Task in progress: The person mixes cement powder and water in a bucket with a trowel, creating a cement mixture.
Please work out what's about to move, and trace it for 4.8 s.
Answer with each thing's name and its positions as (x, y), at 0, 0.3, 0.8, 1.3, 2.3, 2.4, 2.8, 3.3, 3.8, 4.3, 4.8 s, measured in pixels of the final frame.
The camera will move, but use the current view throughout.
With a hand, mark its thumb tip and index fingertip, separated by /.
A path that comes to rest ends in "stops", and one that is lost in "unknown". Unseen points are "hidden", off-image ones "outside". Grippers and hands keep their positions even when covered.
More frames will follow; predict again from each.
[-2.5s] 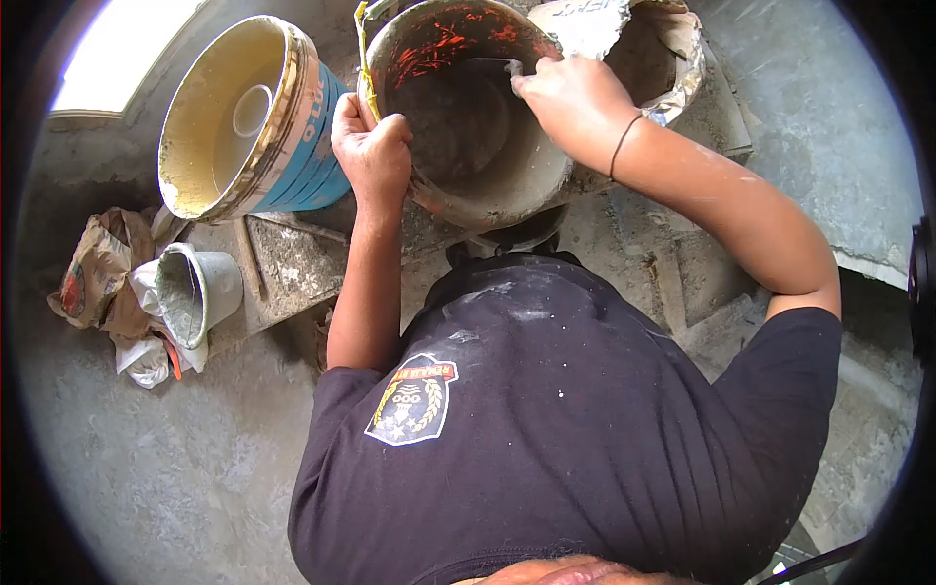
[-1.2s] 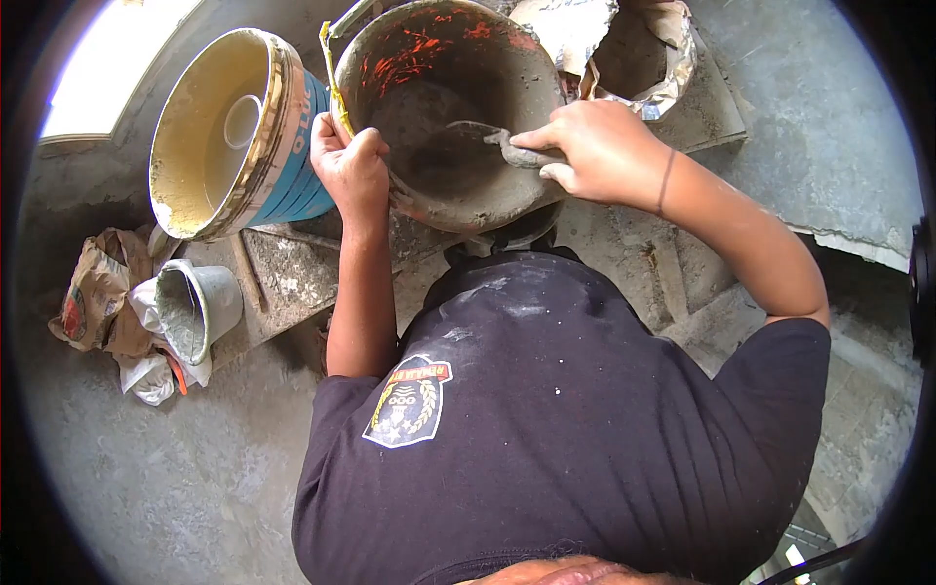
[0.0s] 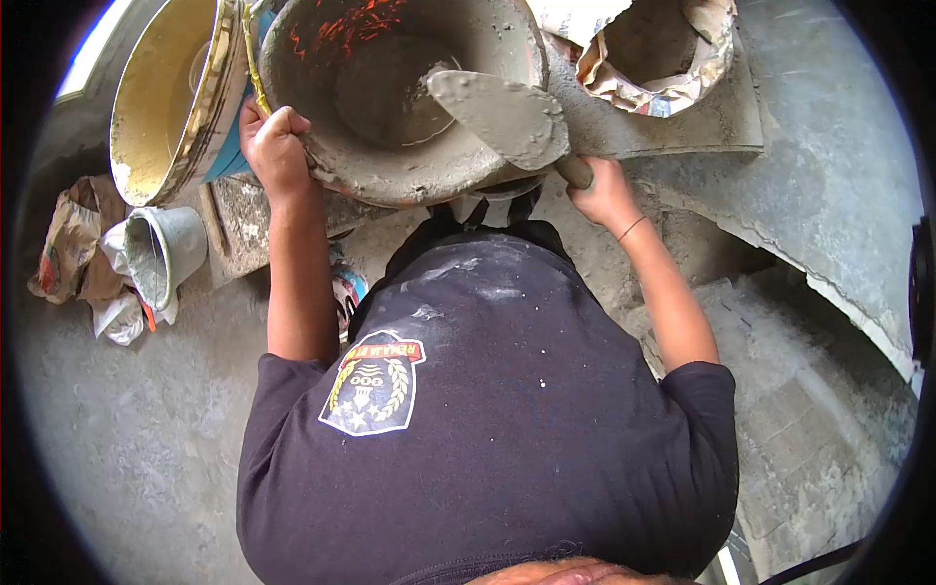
cement trowel: (529, 136) (562, 157) (530, 130) (584, 160) (523, 96) (529, 101) (553, 140) (681, 170) (732, 66) (692, 5) hidden
left hand: (294, 114)/(281, 110) (295, 110)/(282, 109) (304, 106)/(286, 111) (304, 108)/(286, 116) (304, 106)/(292, 106) (307, 105)/(294, 104) (317, 95)/(300, 91) (307, 102)/(297, 91) (302, 103)/(296, 91) (298, 128)/(288, 104) (293, 147)/(283, 137)
right hand: (570, 185)/(571, 169) (597, 204)/(598, 188) (579, 195)/(584, 173) (590, 222)/(599, 204) (572, 179)/(574, 154) (576, 184)/(578, 163) (599, 215)/(604, 203) (678, 239)/(696, 225) (764, 116)/(778, 103) (709, 24)/(709, 18) (676, 34)/(671, 27)

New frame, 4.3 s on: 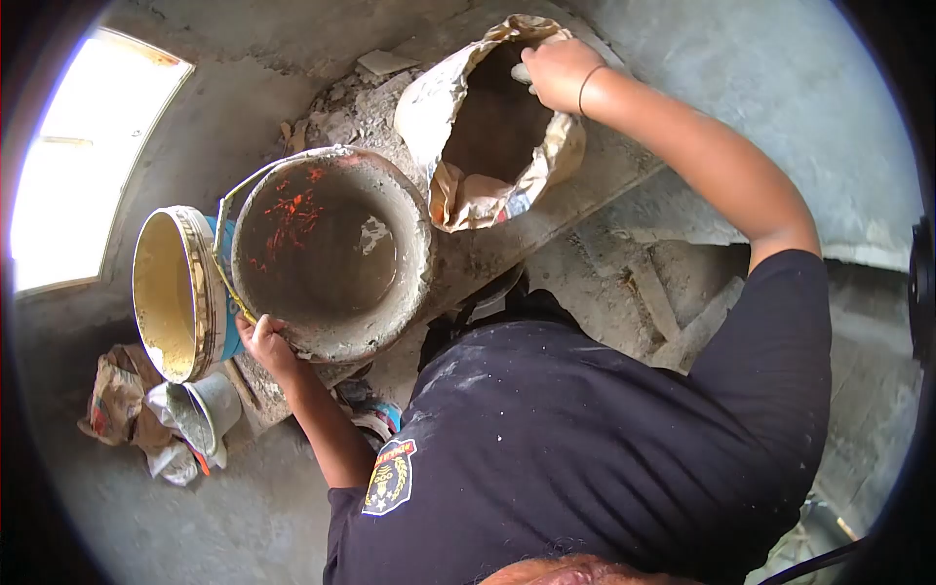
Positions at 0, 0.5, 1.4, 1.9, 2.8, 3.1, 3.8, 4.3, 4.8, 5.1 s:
cement-coated orange bucket: (331, 254) (323, 260) (331, 252) (332, 252) (332, 254) (317, 273) (305, 302) stops
cement trowel: (519, 72) hidden hidden (495, 132) (574, 145) (449, 232) (379, 270) (373, 283) (366, 280) (365, 272)
left hand: (270, 320)/(257, 304) (270, 335)/(261, 329) (276, 325)/(271, 323) (272, 320)/(268, 321) (264, 304)/(255, 300) (269, 298)/(256, 297) (271, 314)/(261, 311) stops
right hand: (540, 80)/(542, 71) (522, 109)/(518, 104) (530, 158)/(530, 156) (515, 151)/(526, 139) (643, 188)/(649, 160) (526, 279)/(550, 239) (414, 287)/(425, 252) (412, 302)/(420, 269) (411, 297)/(414, 271) (419, 304)/(414, 283)

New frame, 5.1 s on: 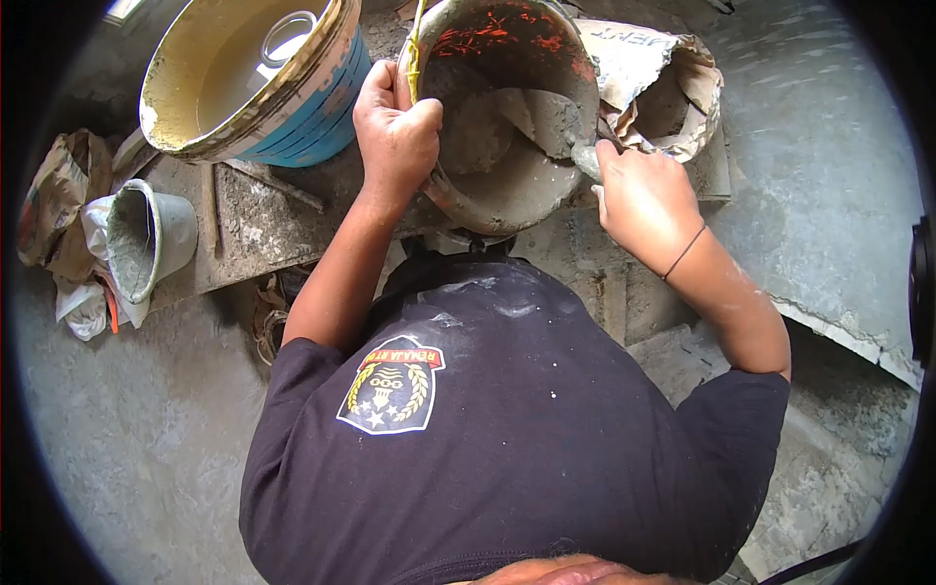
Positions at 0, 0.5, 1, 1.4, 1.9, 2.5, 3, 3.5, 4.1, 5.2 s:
cement-coated orange bucket: (497, 113) (505, 114) (504, 116) (512, 121) (501, 115) (498, 115) (497, 118) (502, 117) (501, 116) (528, 128)
cement trowel: (562, 132) (556, 130) (549, 142) (550, 124) (531, 154) (541, 124) (508, 148) (548, 113) (538, 152) (533, 174)
left hand: (429, 103)/(422, 88) (432, 99)/(423, 93) (436, 109)/(421, 105) (442, 110)/(427, 106) (428, 99)/(413, 97) (430, 101)/(419, 86) (427, 98)/(416, 87) (435, 101)/(425, 90) (429, 101)/(418, 91) (455, 104)/(446, 90)
right hand: (607, 188)/(615, 168) (604, 166)/(601, 158) (591, 201)/(587, 164) (592, 162)/(586, 144) (580, 184)/(572, 173) (579, 163)/(580, 165) (561, 198)/(571, 181) (591, 162)/(592, 151) (575, 199)/(575, 182) (564, 225)/(559, 195)

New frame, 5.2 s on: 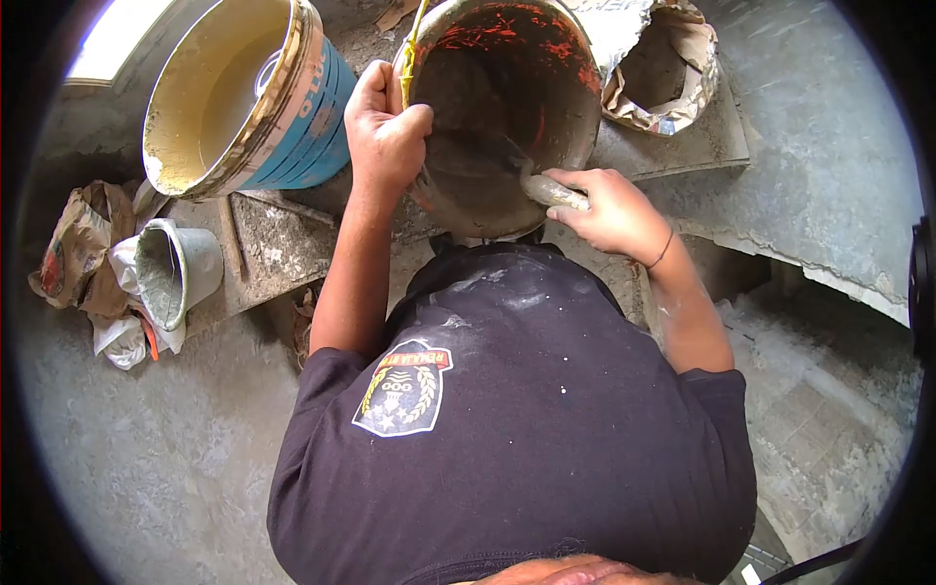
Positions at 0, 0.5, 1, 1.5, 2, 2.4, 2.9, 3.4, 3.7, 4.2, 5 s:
cement-coated orange bucket: (497, 117) (493, 117) (491, 117) (481, 112) (482, 114) (479, 114) (480, 114) (473, 110) (476, 111) (471, 111) (479, 116)
cement trowel: (521, 162) (501, 144) (546, 99) (530, 143) (496, 96) (508, 137) (530, 65) (516, 160) (504, 136) (514, 157) (534, 114)
left hand: (420, 108)/(408, 97) (414, 105)/(398, 95) (415, 104)/(398, 96) (405, 99)/(392, 88) (406, 98)/(391, 90) (401, 102)/(385, 92) (408, 104)/(396, 93) (402, 103)/(391, 86) (403, 101)/(392, 86) (395, 107)/(382, 99) (407, 111)/(395, 104)
right hand: (559, 210)/(552, 180) (560, 190)/(532, 156) (617, 155)/(582, 129) (587, 184)/(565, 158) (557, 158)/(534, 118) (587, 165)/(548, 152) (605, 118)/(571, 92) (576, 210)/(551, 175) (562, 202)/(543, 158) (573, 206)/(547, 173) (579, 175)/(561, 142)

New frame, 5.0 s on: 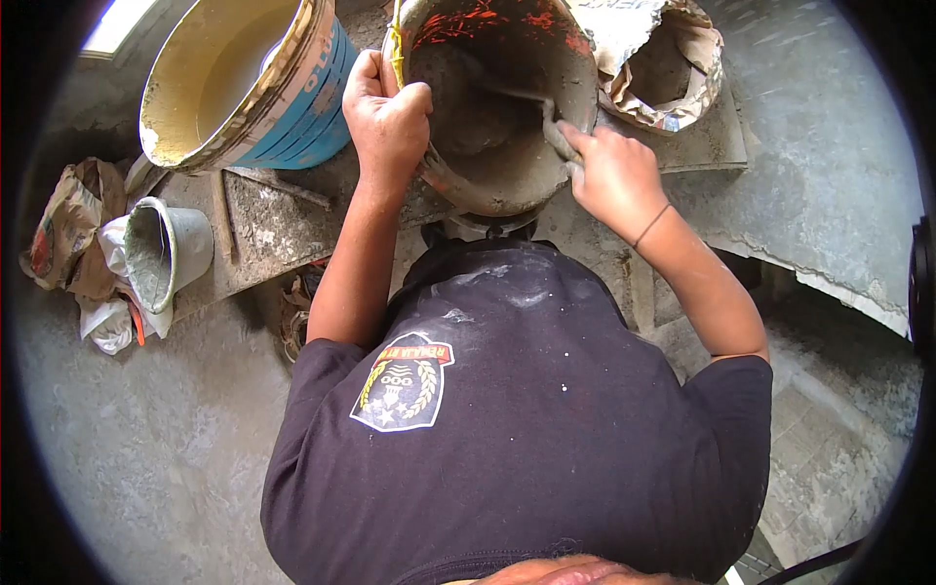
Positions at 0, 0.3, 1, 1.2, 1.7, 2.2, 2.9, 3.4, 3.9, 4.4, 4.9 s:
cement-coated orange bucket: (491, 98) (494, 101) (494, 104) (490, 105) (496, 102) (493, 101) (489, 93) (485, 85) (478, 82) (469, 87) (458, 98)
cement trowel: (543, 102) (518, 138) (525, 146) (510, 125) (541, 130) (549, 84) (509, 118) (573, 100) (575, 132) (548, 151) (573, 194)
left hand: (418, 89)/(406, 81) (422, 90)/(409, 83) (422, 90)/(407, 84) (419, 90)/(402, 85) (430, 85)/(414, 77) (424, 84)/(412, 74) (413, 78)/(400, 72) (401, 78)/(390, 69) (388, 84)/(374, 72) (372, 95)/(357, 89) (353, 109)/(344, 99)
right hand: (585, 165)/(568, 132) (573, 193)/(560, 154) (568, 193)/(561, 157) (562, 179)/(549, 138) (581, 182)/(567, 149) (577, 155)/(568, 116) (577, 179)/(558, 151) (628, 177)/(613, 144) (626, 210)/(628, 164) (577, 202)/(581, 178) (578, 216)/(579, 204)

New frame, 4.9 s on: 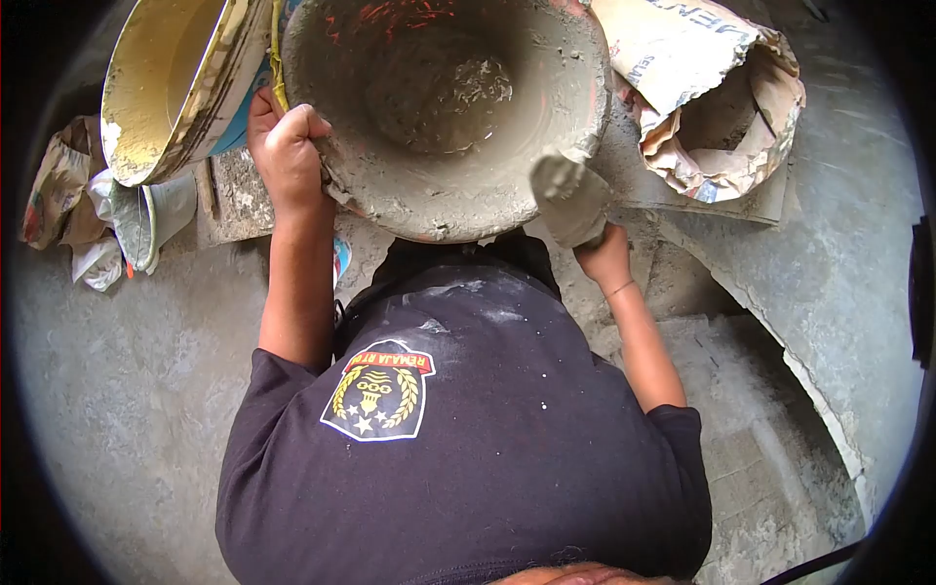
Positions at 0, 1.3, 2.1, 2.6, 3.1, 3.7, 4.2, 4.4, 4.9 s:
cement-coated orange bucket: (445, 102) (439, 102) (447, 101) (447, 96) (430, 120) (452, 122) (443, 119) (439, 122) (455, 100)
cement trowel: (575, 209) (578, 175) (602, 207) (631, 246) (608, 230) (623, 219) (575, 122) (575, 112) (826, 199)
left hand: (311, 112)/(300, 100) (316, 102)/(307, 96) (315, 98)/(311, 77) (317, 86)/(311, 45) (337, 99)/(327, 90) (369, 97)/(357, 83) (358, 94)/(355, 55) (351, 97)/(347, 61) (345, 94)/(335, 72)
right hand: (573, 236)/(579, 222) (613, 295)/(612, 265) (617, 266)/(623, 259) (657, 337)/(677, 333) (658, 338)/(683, 313) (675, 321)/(664, 262) (645, 242)/(632, 172) (621, 239)/(626, 171) (802, 340)/(804, 279)

